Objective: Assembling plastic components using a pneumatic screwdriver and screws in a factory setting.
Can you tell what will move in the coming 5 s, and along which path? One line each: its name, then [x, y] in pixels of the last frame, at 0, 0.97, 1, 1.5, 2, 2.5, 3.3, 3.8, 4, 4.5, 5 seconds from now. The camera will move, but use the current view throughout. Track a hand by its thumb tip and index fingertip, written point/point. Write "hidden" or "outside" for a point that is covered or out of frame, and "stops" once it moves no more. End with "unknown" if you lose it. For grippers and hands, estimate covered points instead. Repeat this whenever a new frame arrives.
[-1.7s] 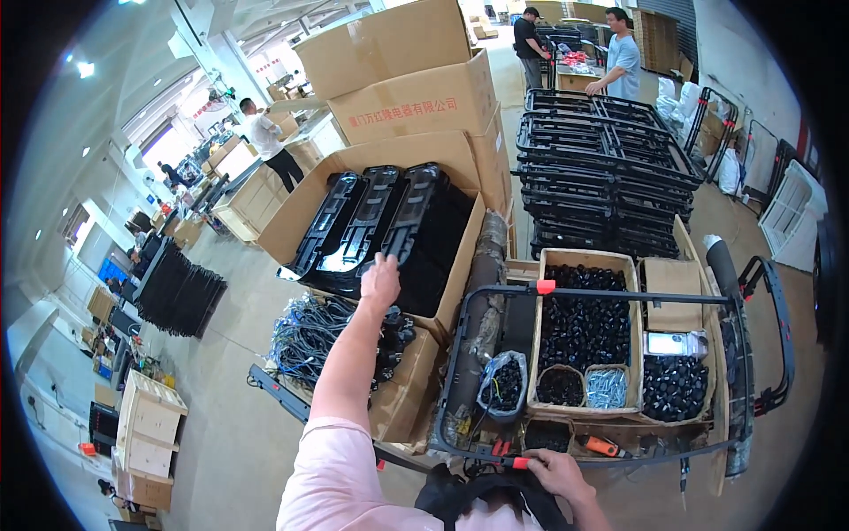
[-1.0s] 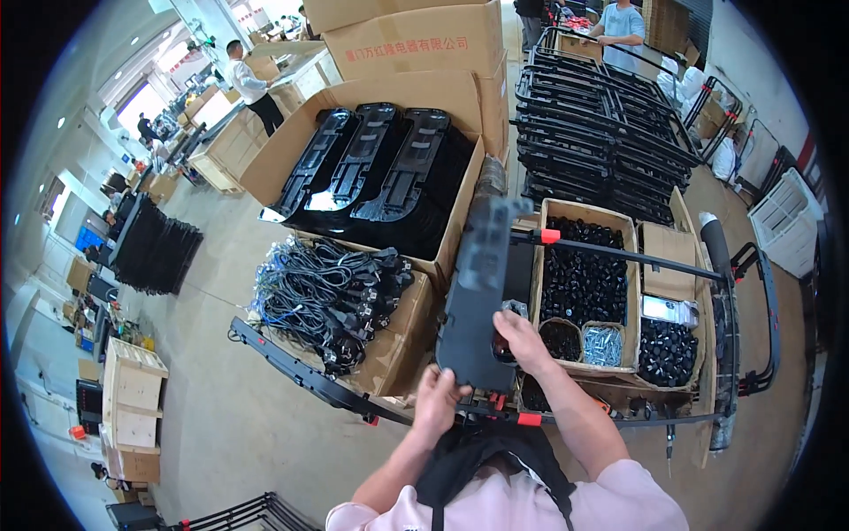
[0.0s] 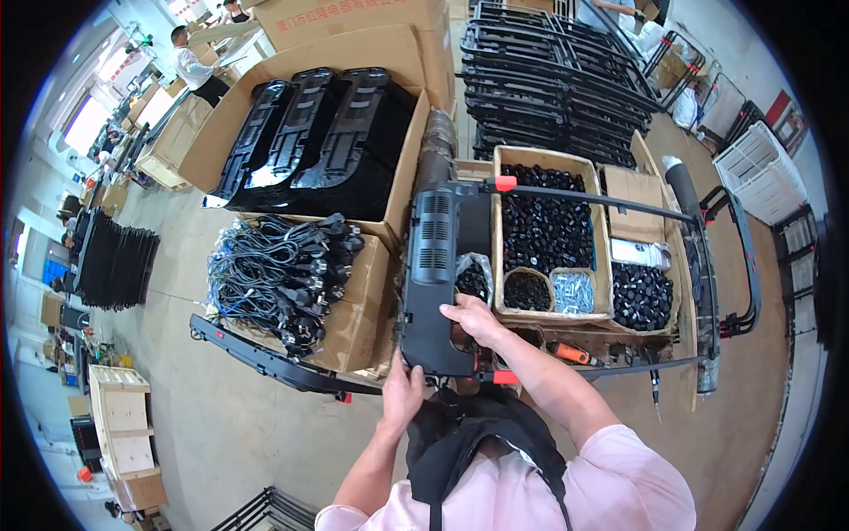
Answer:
orange pneumatic screwdriver: [574, 354] [574, 351] [574, 350] [588, 348] [593, 372] [603, 394] [667, 385] [693, 354] [687, 341] [681, 337] [625, 327]
handful of small black screws: hidden hidden hidden hidden [511, 343] hidden hidden hidden [520, 331] [524, 333] [510, 382]
left hand: [419, 369]/[400, 345] [526, 360]/[523, 343] [526, 361]/[522, 344] [520, 360]/[518, 354] [513, 331]/[514, 336] [517, 340]/[512, 331] [521, 346]/[510, 329] [518, 326]/[518, 327] [516, 321]/[520, 327] [517, 320]/[525, 324] [506, 364]/[518, 369]
right hand: [443, 307]/[440, 304] [556, 348]/[549, 351] [557, 345]/[551, 348] [577, 339]/[571, 345] [587, 369]/[584, 364] [591, 395]/[587, 388] [637, 395]/[662, 351] [657, 361]/[687, 321] [654, 349]/[680, 310] [651, 344]/[673, 311] [599, 340]/[604, 307]

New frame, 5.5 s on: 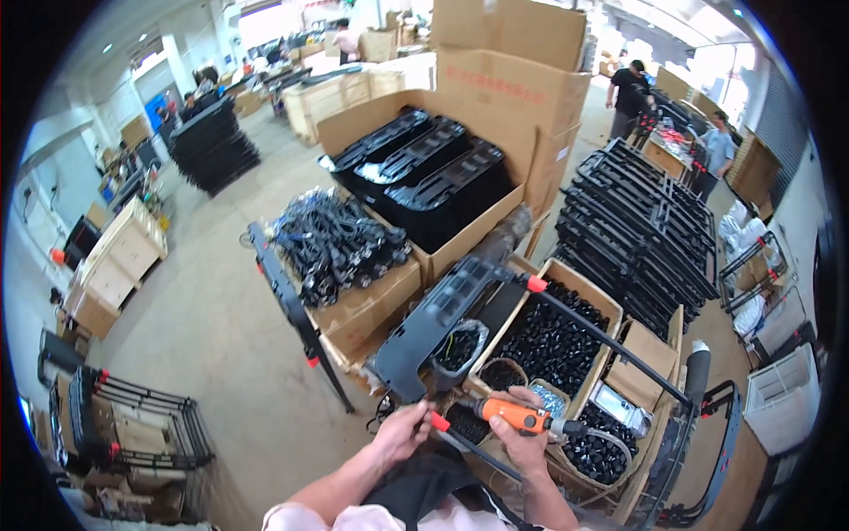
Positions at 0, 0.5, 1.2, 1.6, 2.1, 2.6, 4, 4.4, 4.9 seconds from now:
orange pneumatic screwdriver: [519, 417] [493, 363] [456, 288] [446, 289] [444, 289] [462, 330] [437, 416] [432, 412] [429, 409]
handful of small black screws: [424, 417] [441, 369] [442, 354] [445, 357] [449, 357] [429, 357] [394, 425] [396, 420] [394, 413]
left hand: [423, 403]/[433, 409] [438, 351]/[449, 354] [438, 340]/[451, 343] [444, 347]/[456, 351] [446, 345]/[458, 348] [428, 340]/[435, 346] [395, 409]/[406, 418] [397, 406]/[407, 415] [395, 391]/[403, 399]
right hand: [492, 421]/[513, 392] [470, 368]/[487, 343] [437, 294]/[450, 275] [429, 297]/[439, 278] [428, 298]/[434, 282] [441, 338]/[457, 312] [418, 418]/[425, 397] [414, 417]/[419, 396] [408, 414]/[420, 387]

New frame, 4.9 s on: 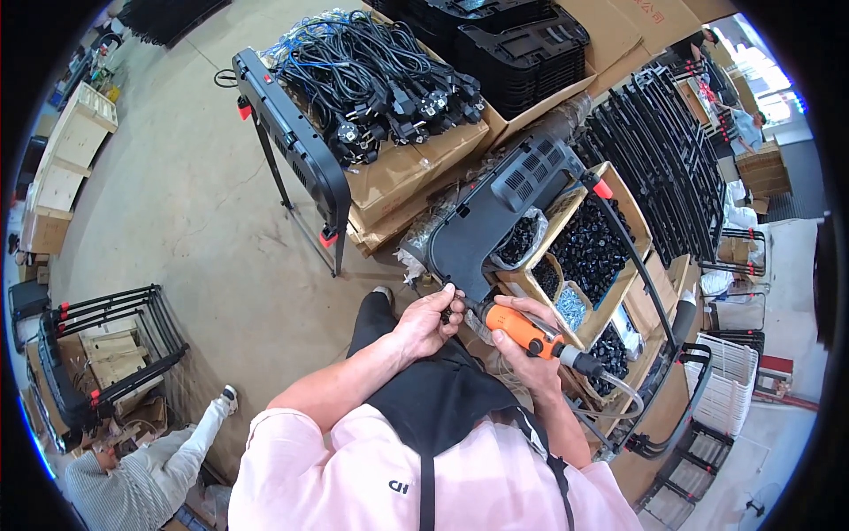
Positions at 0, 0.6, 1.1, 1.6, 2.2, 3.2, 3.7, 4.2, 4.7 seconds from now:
orange pneumatic screwdriver: [527, 333] [510, 315] [489, 299] [501, 288] [503, 295] [503, 231] [489, 231] [484, 223] [487, 219]
left hand: [449, 285]/[460, 296] [447, 287]/[461, 295] [442, 295]/[455, 302] [437, 298]/[451, 300] [441, 283]/[452, 285] [452, 238]/[457, 231] [445, 250]/[450, 248] [446, 277]/[455, 284] [442, 293]/[450, 305]
right hand: [497, 335]/[516, 303] [481, 316]/[495, 285] [464, 300]/[471, 272] [470, 295]/[478, 260] [475, 300]/[480, 268] [476, 238]/[485, 203] [463, 236]/[469, 204] [458, 232]/[461, 207] [464, 232]/[468, 199]

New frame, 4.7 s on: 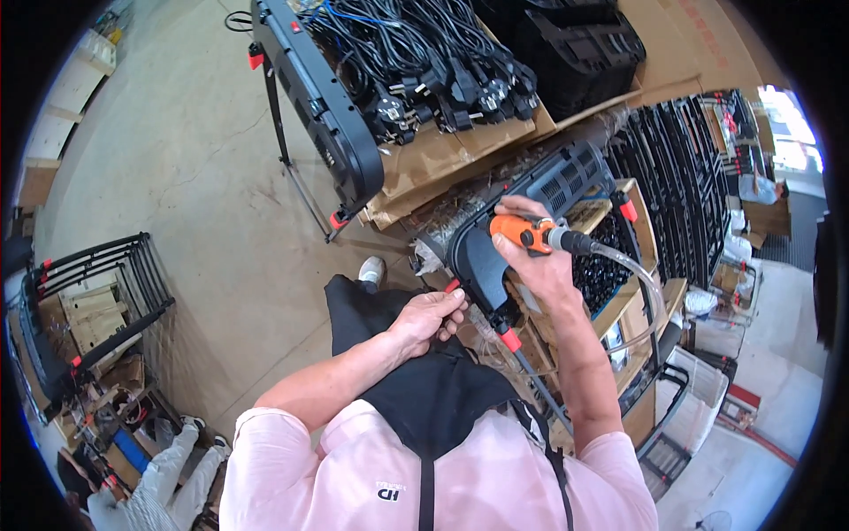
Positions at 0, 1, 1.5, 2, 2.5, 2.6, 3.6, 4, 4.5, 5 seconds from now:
orange pneumatic screwdriver: [527, 234] [551, 377] [518, 359] [491, 348] [496, 337] [496, 332] [503, 339] [512, 328] [506, 330] [564, 356]
handful of small black screws: hidden [470, 337] [460, 317] hidden hidden hidden hidden [411, 313] [410, 310] [441, 311]
left hand: [458, 293]/[463, 306] [473, 310]/[484, 319] [465, 292]/[481, 295] [453, 297]/[466, 303] [510, 390]/[522, 365] [515, 378]/[516, 360] [424, 285]/[434, 285] [413, 286]/[425, 295] [418, 293]/[424, 303] [458, 288]/[460, 302]
right hand: [500, 242]/[510, 207] [519, 373]/[544, 349] [487, 343]/[513, 323] [468, 324]/[490, 307] [497, 346]/[498, 313] [509, 348]/[489, 314] [476, 316]/[492, 300] [482, 308]/[499, 293] [478, 309]/[497, 292] [548, 353]/[569, 326]

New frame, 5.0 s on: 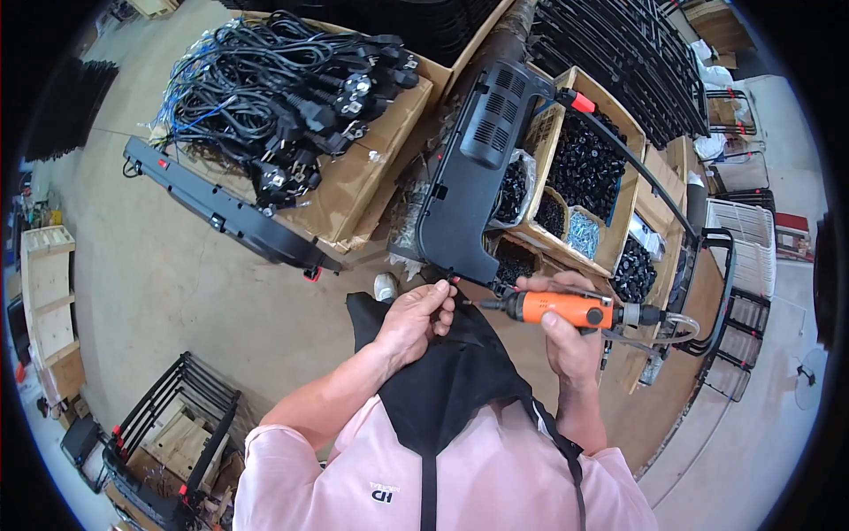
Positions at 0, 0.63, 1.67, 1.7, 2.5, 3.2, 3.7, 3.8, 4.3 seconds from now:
orange pneumatic screwdriver: [566, 311] [652, 217] [614, 76] [612, 76] [608, 84] [601, 83] [592, 80] [593, 80] [609, 74]
handful of small black screws: [438, 311] [551, 214] [553, 162] [554, 160] [553, 160] [552, 161] [542, 157] [546, 153] [533, 110]
left hand: [442, 282]/[452, 293] [544, 181]/[556, 188] [552, 146]/[561, 153] [551, 144]/[561, 150] [521, 68]/[519, 59] [552, 144]/[558, 148] [545, 139]/[548, 140] [546, 134]/[549, 135] [520, 89]/[533, 93]
right hand: [546, 316]/[561, 274] [625, 220]/[641, 188] [592, 72]/[593, 60] [590, 72]/[591, 60] [586, 81]/[588, 68] [581, 82]/[581, 72] [574, 82]/[573, 73] [573, 81]/[573, 70] [588, 71]/[586, 56]

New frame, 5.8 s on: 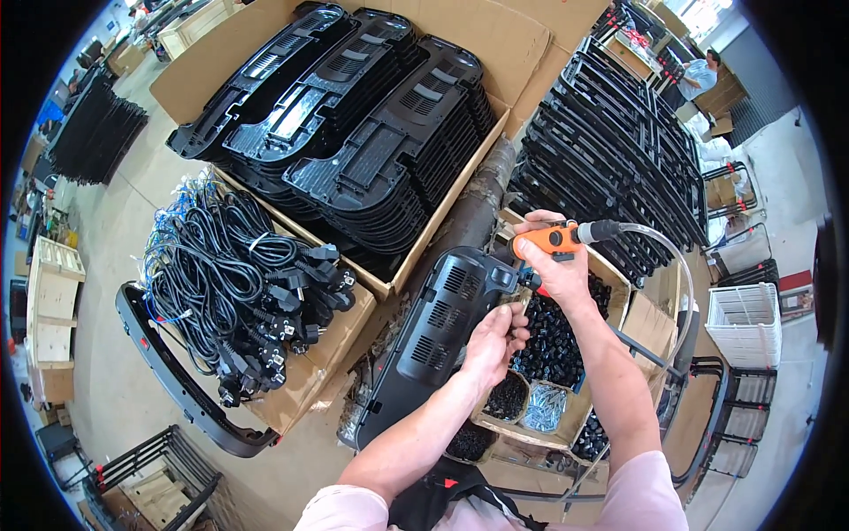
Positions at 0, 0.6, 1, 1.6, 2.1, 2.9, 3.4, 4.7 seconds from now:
orange pneumatic screwdriver: [550, 240] [534, 232] [531, 231] [544, 279] [503, 257] [477, 251] [474, 246] [624, 462]
handful of small black screws: [509, 332] [501, 349] [494, 345] [470, 304] [470, 322] [463, 402] [443, 421] hidden
left hand: [505, 306]/[520, 307] [499, 330]/[513, 330] [489, 321]/[502, 325] [454, 280]/[469, 283] [458, 303]/[475, 302] [461, 385]/[478, 387] [440, 401]/[458, 404] [527, 339]/[534, 328]
right hand: [522, 242]/[530, 217] [502, 244]/[507, 227] [502, 242]/[507, 220] [509, 289]/[515, 251] [469, 267]/[480, 232] [444, 263]/[450, 244] [444, 261]/[451, 243] [614, 456]/[625, 440]

